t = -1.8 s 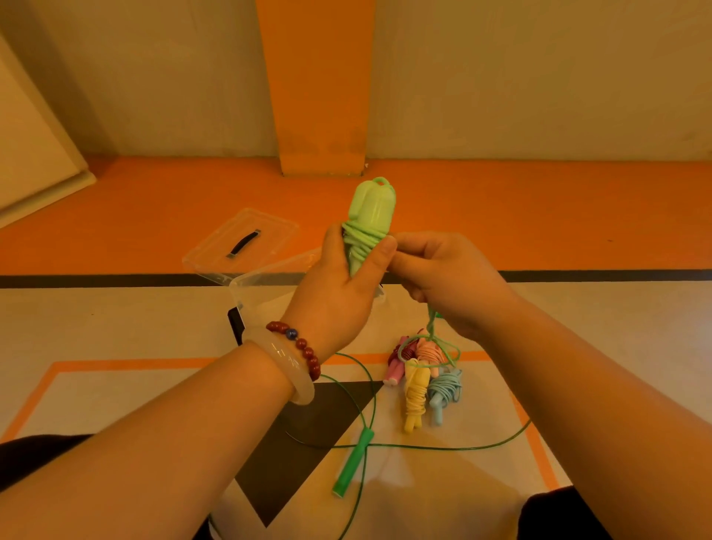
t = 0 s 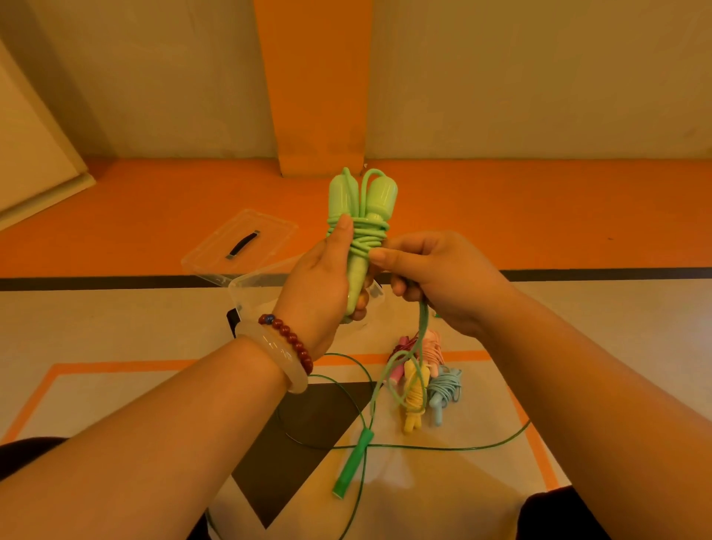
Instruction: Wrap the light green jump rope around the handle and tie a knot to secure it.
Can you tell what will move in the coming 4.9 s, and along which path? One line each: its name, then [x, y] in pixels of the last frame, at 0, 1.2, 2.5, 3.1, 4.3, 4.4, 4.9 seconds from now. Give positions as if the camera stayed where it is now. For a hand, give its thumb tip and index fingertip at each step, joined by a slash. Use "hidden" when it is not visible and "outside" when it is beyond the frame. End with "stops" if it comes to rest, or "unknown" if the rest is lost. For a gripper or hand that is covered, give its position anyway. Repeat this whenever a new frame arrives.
light green jump rope: [362, 234] [361, 226] [355, 228] [359, 216] [356, 221] stops
left hand: [356, 201]/[366, 255] [386, 242]/[379, 231] [368, 225]/[370, 243] [347, 207]/[376, 226] [389, 246]/[396, 236] [388, 251]/[399, 234] [378, 256]/[388, 241]
right hand: [369, 254]/[361, 263] [386, 240]/[381, 247] [370, 241]/[353, 234] [383, 230]/[384, 252] [380, 231]/[393, 232] [378, 231]/[394, 230] [374, 240]/[392, 242]

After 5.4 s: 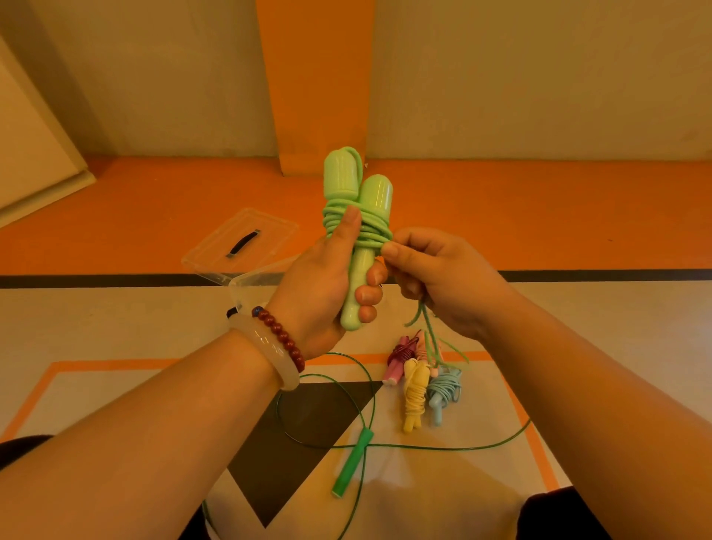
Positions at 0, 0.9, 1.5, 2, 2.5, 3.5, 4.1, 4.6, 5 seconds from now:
light green jump rope: [360, 229] [346, 241] [359, 238] [355, 229] [362, 216] [361, 225] [370, 229] [354, 229] [358, 227]
left hand: [358, 204]/[390, 239] [357, 232]/[364, 245] [343, 211]/[382, 243] [343, 203]/[374, 237] [343, 203]/[378, 218] [351, 219]/[372, 243] [351, 220]/[390, 250] [363, 223]/[365, 239] [336, 194]/[370, 238]
right hand: [382, 251]/[382, 261] [362, 255]/[362, 284] [371, 249]/[375, 262] [372, 254]/[378, 258] [377, 238]/[370, 249] [370, 251]/[369, 256] [387, 249]/[380, 263] [360, 258]/[370, 292] [375, 250]/[369, 251]

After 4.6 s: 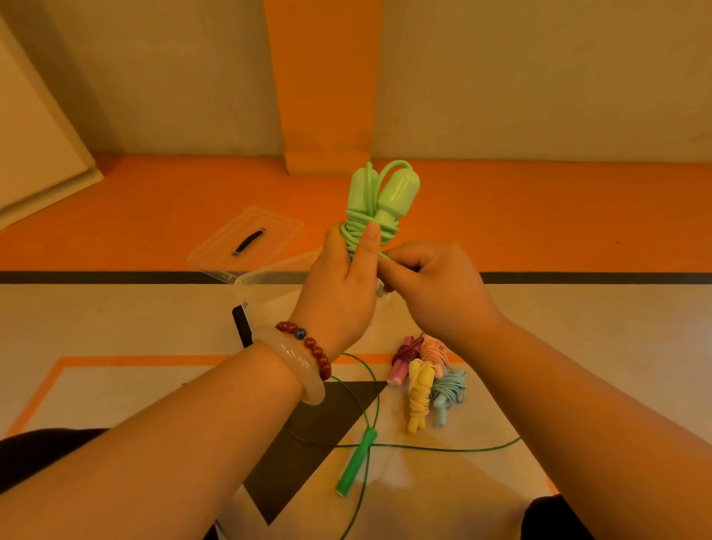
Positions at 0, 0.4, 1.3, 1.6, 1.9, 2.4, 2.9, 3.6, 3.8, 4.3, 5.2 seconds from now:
light green jump rope: [364, 228] [368, 226] [375, 237] [348, 240] [363, 238] [368, 238] [369, 233] [375, 245] [377, 251] [380, 251] [336, 246]
left hand: [374, 223]/[374, 239] [346, 193]/[379, 238] [372, 233]/[388, 237] [371, 219]/[368, 247] [364, 206]/[377, 245] [369, 202]/[394, 244] [365, 212]/[365, 226] [368, 201]/[394, 250] [360, 212]/[404, 246] [370, 228]/[390, 233] [338, 216]/[349, 235]
right hand: [370, 257]/[379, 291] [384, 249]/[378, 250] [378, 249]/[384, 264] [362, 265]/[367, 282] [389, 240]/[387, 270] [392, 246]/[384, 266] [371, 248]/[371, 261] [396, 240]/[395, 271] [398, 246]/[396, 268] [389, 242]/[410, 252] [423, 251]/[420, 263]

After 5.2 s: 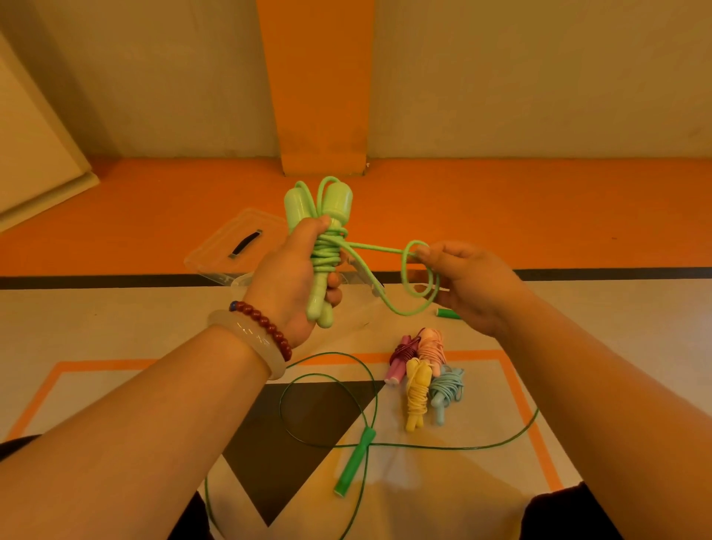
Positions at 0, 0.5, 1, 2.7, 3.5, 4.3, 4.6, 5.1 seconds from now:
light green jump rope: [328, 247] [307, 242] [343, 258] [356, 265] [364, 257] [359, 263] [363, 269] [365, 277]
left hand: [329, 217]/[340, 236] [305, 213]/[312, 227] [346, 231]/[346, 244] [374, 221]/[386, 245] [351, 218]/[381, 230] [339, 221]/[379, 238] [358, 231]/[380, 241] [386, 246]/[379, 239]
right hand: [415, 250]/[412, 262] [445, 288]/[438, 268] [357, 266]/[348, 244] [360, 270]/[352, 273] [352, 281]/[352, 232] [364, 290]/[356, 219] [366, 297]/[352, 236] [375, 269]/[362, 249]

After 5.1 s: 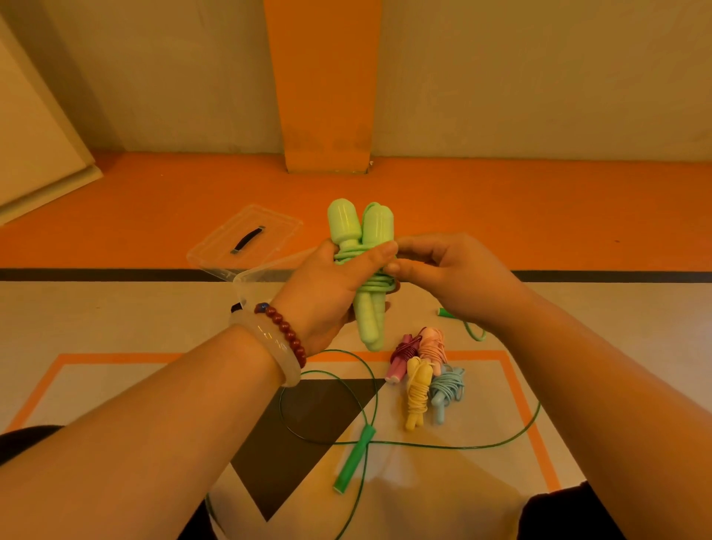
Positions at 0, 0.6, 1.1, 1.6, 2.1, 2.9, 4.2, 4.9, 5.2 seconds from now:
light green jump rope: [370, 274] [363, 257] [367, 255] [362, 264] [374, 261] [363, 267] [369, 285] [362, 285] [357, 278]
left hand: [393, 243]/[385, 237] [378, 231]/[374, 222] [365, 231]/[377, 219] [385, 239]/[369, 229] [366, 242]/[391, 237] [358, 226]/[381, 234] [373, 231]/[364, 242] [367, 223]/[357, 237] [360, 216]/[351, 231]
right hand: [381, 266]/[369, 246] [389, 252]/[391, 270] [400, 265]/[401, 270] [393, 248]/[405, 285] [392, 234]/[407, 277] [390, 243]/[397, 275] [402, 219]/[425, 196] [425, 202]/[416, 203] [389, 222]/[377, 207]

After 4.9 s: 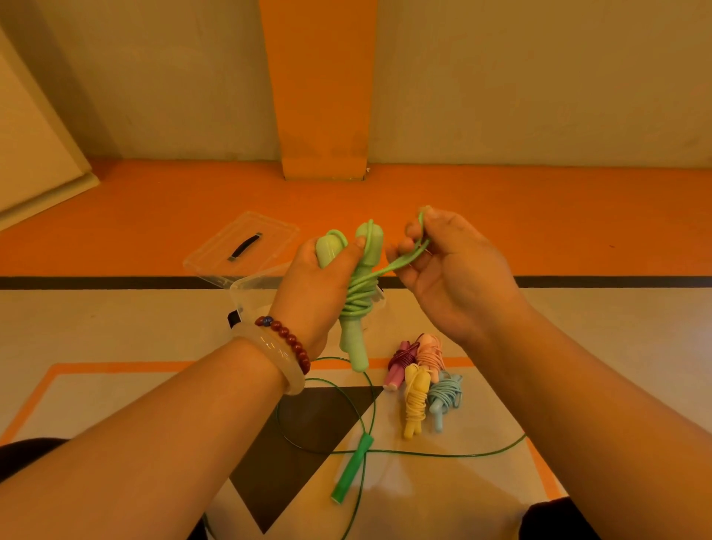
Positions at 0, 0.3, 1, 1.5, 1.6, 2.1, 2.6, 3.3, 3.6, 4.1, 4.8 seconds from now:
left hand: [362, 233]/[353, 246] [356, 226]/[347, 241] [365, 238]/[352, 238] [370, 244]/[355, 246] [375, 256]/[361, 249] [378, 244]/[356, 252] [364, 241]/[353, 236] [363, 254]/[372, 206] [364, 252]/[372, 209] [363, 251]/[370, 219] [373, 240]/[370, 244]
right hand: [420, 212]/[411, 212] [384, 232]/[373, 217] [392, 231]/[383, 216] [399, 235]/[398, 242] [404, 235]/[402, 243] [394, 233]/[395, 244] [376, 241]/[383, 245] [383, 245]/[388, 251] [384, 242]/[387, 251] [368, 245]/[370, 256] [386, 233]/[382, 247]

